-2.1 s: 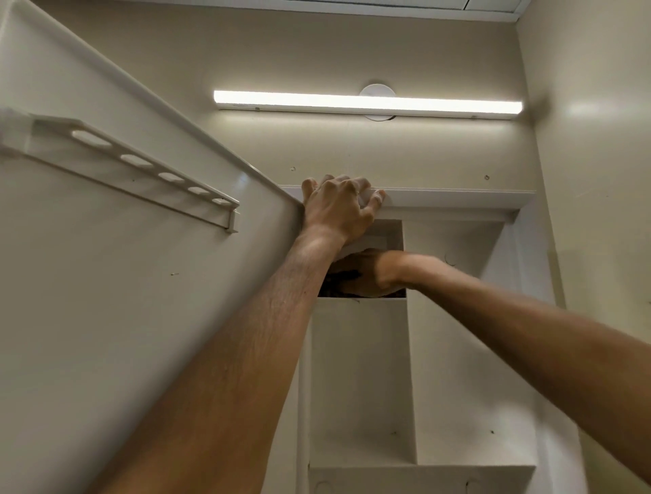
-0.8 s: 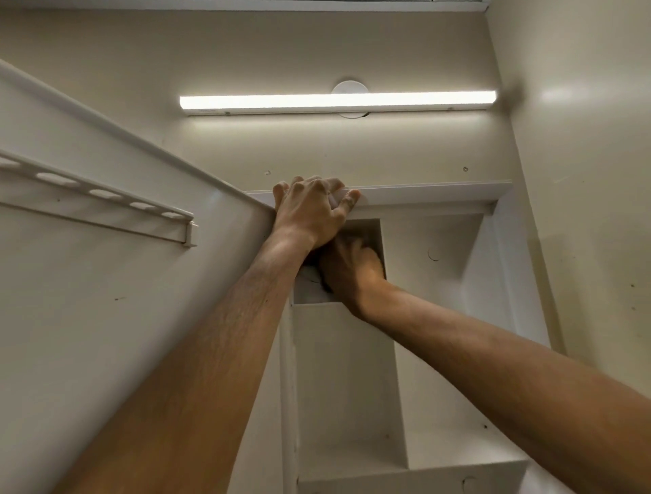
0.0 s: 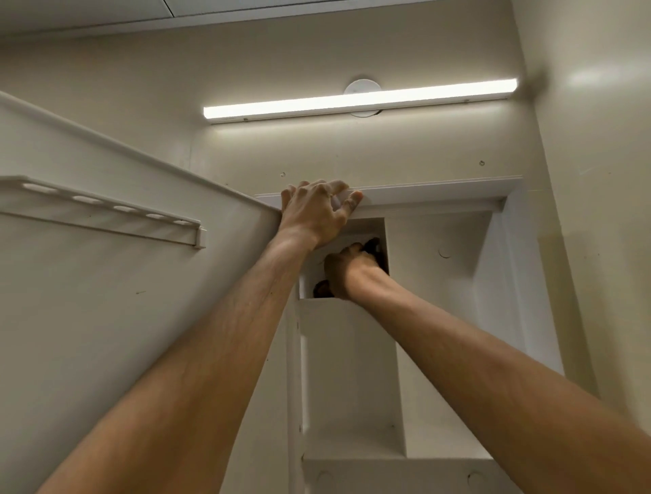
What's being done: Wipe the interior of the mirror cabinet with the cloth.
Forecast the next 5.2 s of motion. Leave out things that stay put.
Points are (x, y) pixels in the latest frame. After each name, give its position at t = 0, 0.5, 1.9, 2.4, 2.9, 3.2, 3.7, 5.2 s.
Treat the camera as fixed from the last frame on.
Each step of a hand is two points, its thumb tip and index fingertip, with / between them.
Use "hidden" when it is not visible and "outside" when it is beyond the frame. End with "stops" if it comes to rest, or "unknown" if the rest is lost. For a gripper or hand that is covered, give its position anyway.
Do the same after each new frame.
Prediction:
checkered cloth: (372, 251) (466, 276) (409, 303) (419, 337) (441, 409) (406, 399) (405, 298) (455, 269)
left hand: (360, 191)/(348, 184) (393, 191)/(397, 178) (403, 216)/(404, 186) (415, 241)/(422, 205) (401, 245)/(422, 225) (395, 231)/(407, 209) (387, 237)/(403, 212) (413, 256)/(428, 251)
right hand: (321, 287)/(335, 268) (457, 237)/(458, 217) (402, 331)/(404, 285) (442, 369)/(420, 317) (451, 413)/(435, 391) (409, 412)/(398, 405) (410, 281)/(403, 281) (461, 261)/(461, 259)

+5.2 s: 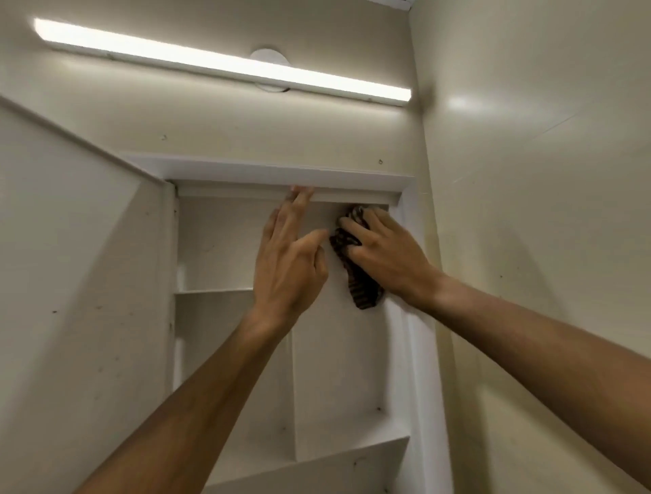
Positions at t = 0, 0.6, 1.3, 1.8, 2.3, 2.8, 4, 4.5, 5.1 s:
checkered cloth: (354, 260) (349, 235) (352, 261) (345, 405) (356, 427) (343, 444) (263, 448) (202, 353) (192, 417)
left hand: (315, 243)/(330, 239) (316, 263)/(316, 265) (321, 261)/(314, 269) (319, 259)/(309, 269) (304, 263)/(309, 269) (305, 267)/(309, 271) (254, 243)/(260, 216) (242, 255)/(269, 242) (245, 262)/(271, 256)
right hand: (360, 251)/(360, 249) (364, 258)/(363, 244) (359, 292)/(365, 275) (337, 398)/(356, 408) (355, 416)/(359, 411) (323, 459)/(346, 424) (245, 460)/(237, 406) (179, 375)/(177, 346) (198, 433)/(182, 407)

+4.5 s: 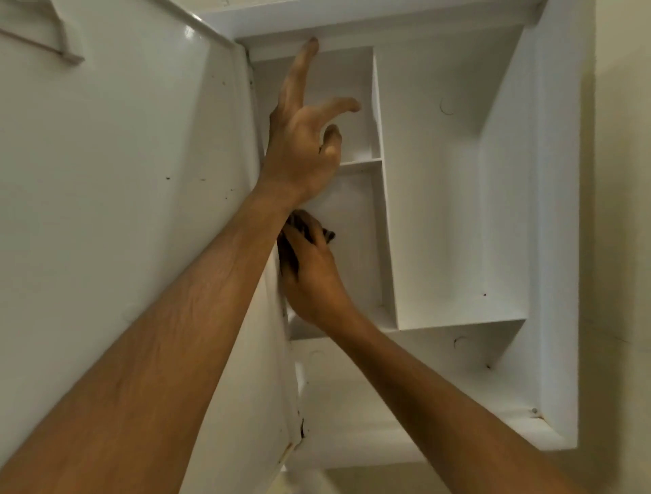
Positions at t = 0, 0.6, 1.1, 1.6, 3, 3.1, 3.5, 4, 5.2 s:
checkered cloth: (300, 234) (300, 290) (314, 295) (333, 303) (307, 332) (340, 315) (329, 331) (331, 337) (349, 375)
left hand: (327, 129)/(354, 110) (331, 138)/(359, 128) (323, 118)/(354, 110) (328, 118)/(358, 114) (335, 124)/(352, 132) (335, 125)/(351, 133) (337, 133)/(353, 143) (352, 142)/(357, 143) (365, 269)/(360, 242)
right hand: (284, 253)/(278, 229) (307, 302)/(291, 282) (322, 304)/(321, 285) (339, 292)/(334, 279) (320, 313)/(334, 331) (346, 306)/(361, 318) (325, 352)/(307, 325) (343, 355)/(321, 314) (299, 354)/(304, 347)

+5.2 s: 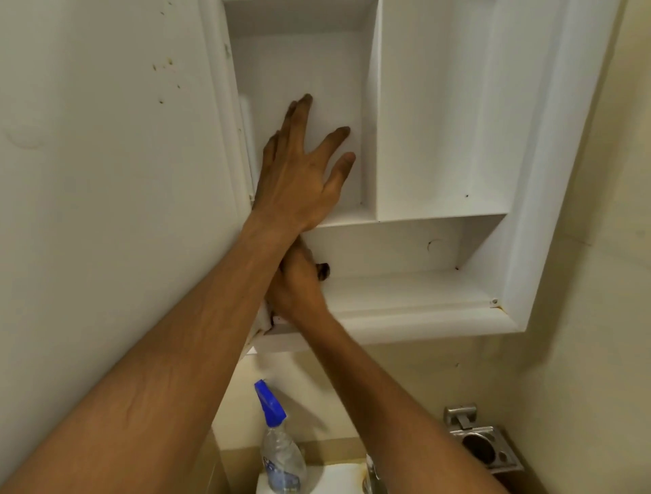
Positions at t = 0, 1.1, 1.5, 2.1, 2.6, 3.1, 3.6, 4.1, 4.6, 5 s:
checkered cloth: (321, 271) (294, 264) (307, 246) (284, 286) (332, 282) (383, 286) (332, 282) (367, 283) (441, 258) (433, 260)
left hand: (346, 155)/(341, 126) (345, 161)/(340, 129) (347, 164)/(341, 128) (348, 164)/(342, 129) (345, 164)/(339, 126) (343, 167)/(338, 126) stops
right hand: (270, 248)/(275, 244) (301, 231)/(283, 228) (301, 232)/(309, 217) (274, 271)/(270, 271) (307, 296)/(301, 260) (365, 313)/(363, 272) (342, 278)/(339, 283) (381, 290)/(368, 291) (458, 250)/(450, 238) (455, 260)/(449, 254)

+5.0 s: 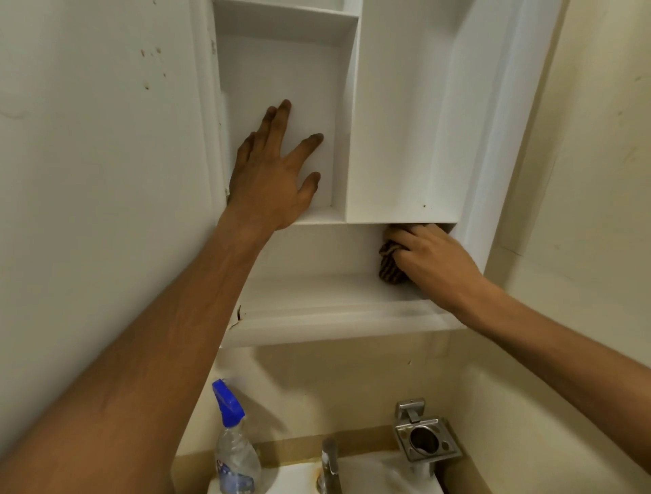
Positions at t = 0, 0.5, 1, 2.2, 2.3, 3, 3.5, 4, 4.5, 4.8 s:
checkered cloth: (393, 263) (420, 246) (275, 242) (395, 249) (391, 240) (392, 253) (435, 327) (346, 321) (328, 312) (239, 315)
left hand: (313, 172)/(314, 131) (311, 174)/(312, 132) (309, 152)/(315, 133) (311, 166)/(313, 133) (312, 165)/(313, 132) (313, 168)/(312, 133) (313, 170)/(311, 133) (311, 171)/(310, 135) (310, 170)/(306, 139) (307, 206)/(304, 173)
right hand: (412, 263)/(406, 258) (418, 235)/(421, 228) (293, 216)/(266, 203) (406, 260)/(414, 227) (403, 254)/(412, 229) (394, 269)/(404, 247) (427, 352)/(437, 310) (359, 323)/(365, 301) (331, 293)/(344, 290) (236, 364)/(244, 338)

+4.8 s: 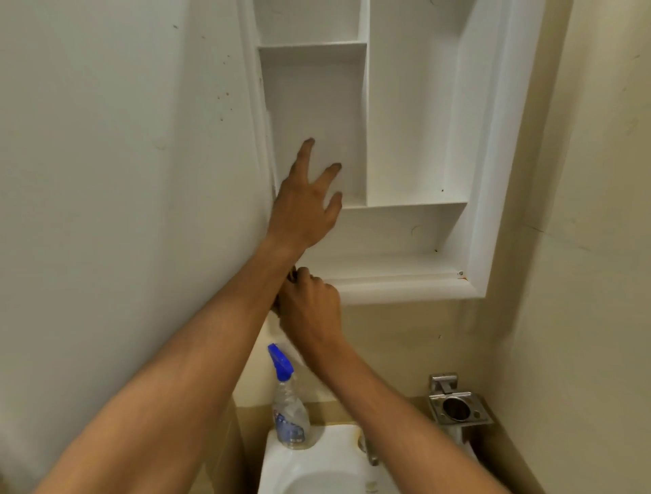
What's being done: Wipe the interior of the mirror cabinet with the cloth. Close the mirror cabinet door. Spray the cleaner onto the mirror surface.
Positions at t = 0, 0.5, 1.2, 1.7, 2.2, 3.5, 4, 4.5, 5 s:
checkered cloth: (288, 282) (457, 308) (402, 258) (536, 279) (646, 308) (412, 401) (380, 422) (401, 428) (446, 168)
mirrored cabinet door: (132, 178) (132, 178) (100, 90) (153, 49) (373, 95) (378, 281) stops
spray bottle with blue nozzle: (289, 405) (289, 405) (289, 405) (289, 405) (289, 405) (284, 395) (293, 409) (311, 440) (256, 287)
left hand: (337, 195)/(334, 169) (288, 278)/(288, 251) (57, 253)/outside (176, 263)/(165, 172) (553, 239)/(591, 130) (315, 405)/(281, 394) (307, 391)/(297, 382) (318, 395)/(316, 390) (234, 131)/(227, 153)
right hand: (287, 319)/(292, 299) (447, 306)/(445, 292) (420, 265)/(416, 237) (572, 253)/(508, 244) outside/(612, 286) (436, 383)/(406, 384) (408, 402)/(368, 401) (418, 399)/(395, 390) (556, 69)/(419, 89)

